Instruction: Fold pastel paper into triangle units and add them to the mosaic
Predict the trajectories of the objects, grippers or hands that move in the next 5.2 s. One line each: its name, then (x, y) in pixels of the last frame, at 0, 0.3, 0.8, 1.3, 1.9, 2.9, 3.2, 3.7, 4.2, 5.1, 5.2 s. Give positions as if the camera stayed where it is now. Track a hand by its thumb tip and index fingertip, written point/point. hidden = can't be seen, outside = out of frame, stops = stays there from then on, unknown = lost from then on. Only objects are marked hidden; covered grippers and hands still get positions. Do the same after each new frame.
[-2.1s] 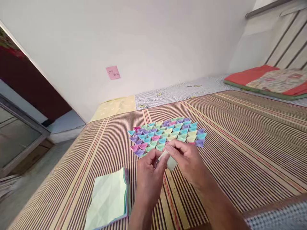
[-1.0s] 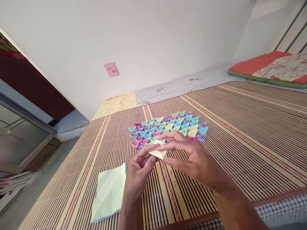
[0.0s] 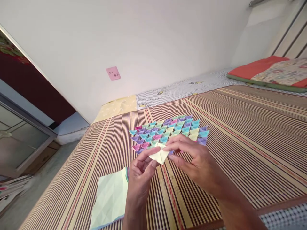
pale yellow folded paper piece: (160, 154) (162, 154) (164, 157) (166, 160) (163, 164) (168, 165) (167, 166) (162, 161) (172, 166) (158, 151) (159, 151)
left hand: (158, 157)/(158, 148) (158, 158)/(159, 149) (157, 155)/(162, 150) (161, 155)/(168, 154) (155, 155)/(156, 161) (171, 159)/(168, 162) (175, 163)/(173, 165) (163, 154)/(161, 161) (167, 159)/(166, 167) (159, 152)/(159, 148) (158, 153)/(158, 149)
right hand: (169, 154)/(162, 152) (168, 154)/(165, 154) (167, 151)/(165, 154) (164, 151)/(166, 156) (164, 154)/(166, 160) (166, 154)/(165, 155) (166, 155)/(169, 163) (164, 152)/(169, 162) (166, 151)/(173, 161) (170, 147)/(167, 152) (170, 147)/(167, 151)

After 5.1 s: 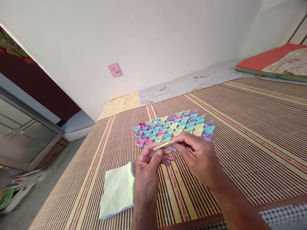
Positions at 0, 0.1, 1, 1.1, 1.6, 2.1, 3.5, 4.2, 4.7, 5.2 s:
pale yellow folded paper piece: (163, 146) (164, 146) (168, 150) (165, 152) (165, 146) (166, 145) (169, 149) (161, 150) (161, 149) (164, 149)
left hand: (163, 147)/(164, 144) (163, 149)/(163, 145) (168, 156)/(163, 142) (170, 156)/(164, 143) (169, 156)/(160, 141) (161, 149)/(160, 144) (174, 151)/(169, 153) (162, 148)/(162, 149) (161, 147)/(162, 149) (162, 147)/(166, 146)
right hand: (174, 142)/(171, 147) (175, 142)/(172, 146) (176, 145)/(173, 144) (173, 149)/(171, 147) (172, 148)/(167, 152) (172, 145)/(173, 153) (172, 144)/(172, 147) (164, 152)/(170, 158) (166, 152)/(167, 153) (168, 146)/(167, 146)

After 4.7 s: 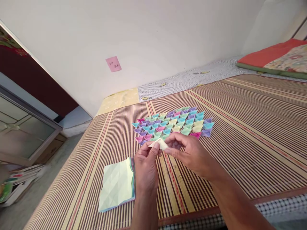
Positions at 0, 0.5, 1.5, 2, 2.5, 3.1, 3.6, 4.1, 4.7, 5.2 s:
pale yellow folded paper piece: (160, 144) (162, 144) (167, 146) (165, 144) (160, 141) (161, 146) (165, 148) (164, 149) (162, 144) (164, 150)
left hand: (160, 142)/(160, 144) (161, 142)/(165, 141) (160, 142)/(169, 145) (166, 142)/(166, 147) (157, 140)/(164, 142) (154, 139)/(161, 144) (165, 143)/(167, 148) (165, 146)/(162, 150) (162, 143)/(160, 146) (163, 145)/(162, 151)
right hand: (164, 147)/(165, 148) (167, 141)/(166, 141) (169, 140)/(170, 144) (171, 138)/(171, 146) (171, 141)/(167, 149) (169, 144)/(167, 150) (169, 144)/(171, 147) (166, 144)/(170, 150) (162, 145)/(170, 154) (166, 144)/(177, 156)

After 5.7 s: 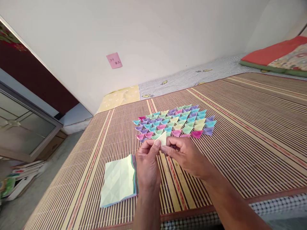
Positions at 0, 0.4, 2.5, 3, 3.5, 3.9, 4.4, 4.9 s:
pale yellow folded paper piece: (162, 140) (159, 139) hidden hidden outside outside outside outside
left hand: (162, 139)/(160, 145) (153, 138)/(152, 145) unknown
right hand: (158, 146)/(171, 155) (158, 154)/(166, 159) outside outside outside outside outside unknown

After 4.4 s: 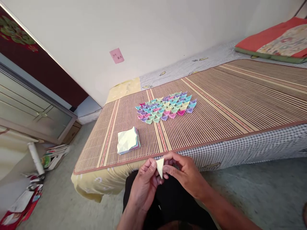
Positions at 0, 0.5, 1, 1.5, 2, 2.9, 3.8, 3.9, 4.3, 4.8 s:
pale yellow folded paper piece: (160, 167) (157, 169) (159, 170) (157, 173) (158, 179) (159, 177) (159, 182) (160, 181) (161, 180) (157, 180)
left hand: (157, 162)/(156, 169) (154, 163)/(157, 168) (154, 167)/(161, 173) (163, 175)/(167, 167) (170, 178)/(164, 167) (162, 178)/(160, 189) (154, 178)/(163, 174) (155, 179)/(164, 170) (155, 178)/(162, 164) (153, 178)/(161, 166)
right hand: (161, 166)/(161, 166) (158, 167)/(159, 171) (162, 168)/(154, 168) (165, 171)/(154, 171) (159, 170)/(160, 176) (159, 172)/(162, 175) (162, 177)/(162, 181) (162, 175)/(162, 180) (164, 173)/(163, 179) (160, 177)/(161, 179)

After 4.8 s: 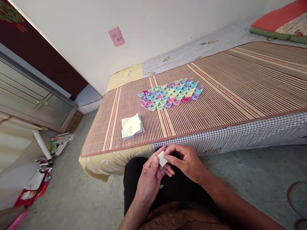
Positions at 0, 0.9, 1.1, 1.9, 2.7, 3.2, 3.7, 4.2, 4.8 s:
pale yellow folded paper piece: (162, 158) (160, 158) (159, 156) (158, 157) (158, 156) (159, 154) stops
left hand: (159, 156)/(165, 148) (155, 156)/(159, 149) (156, 155)/(158, 148) (159, 155)/(154, 147) (159, 155)/(155, 147) (156, 153)/(156, 147) (155, 153)/(155, 147) (158, 153)/(156, 149) (157, 153)/(155, 150)
right hand: (165, 155)/(166, 157) (163, 161)/(160, 157) (163, 160)/(159, 158) (161, 156)/(164, 161) (161, 154)/(164, 160) (163, 154)/(162, 159) (163, 154)/(162, 156) (162, 152)/(163, 156) (160, 152)/(162, 153)

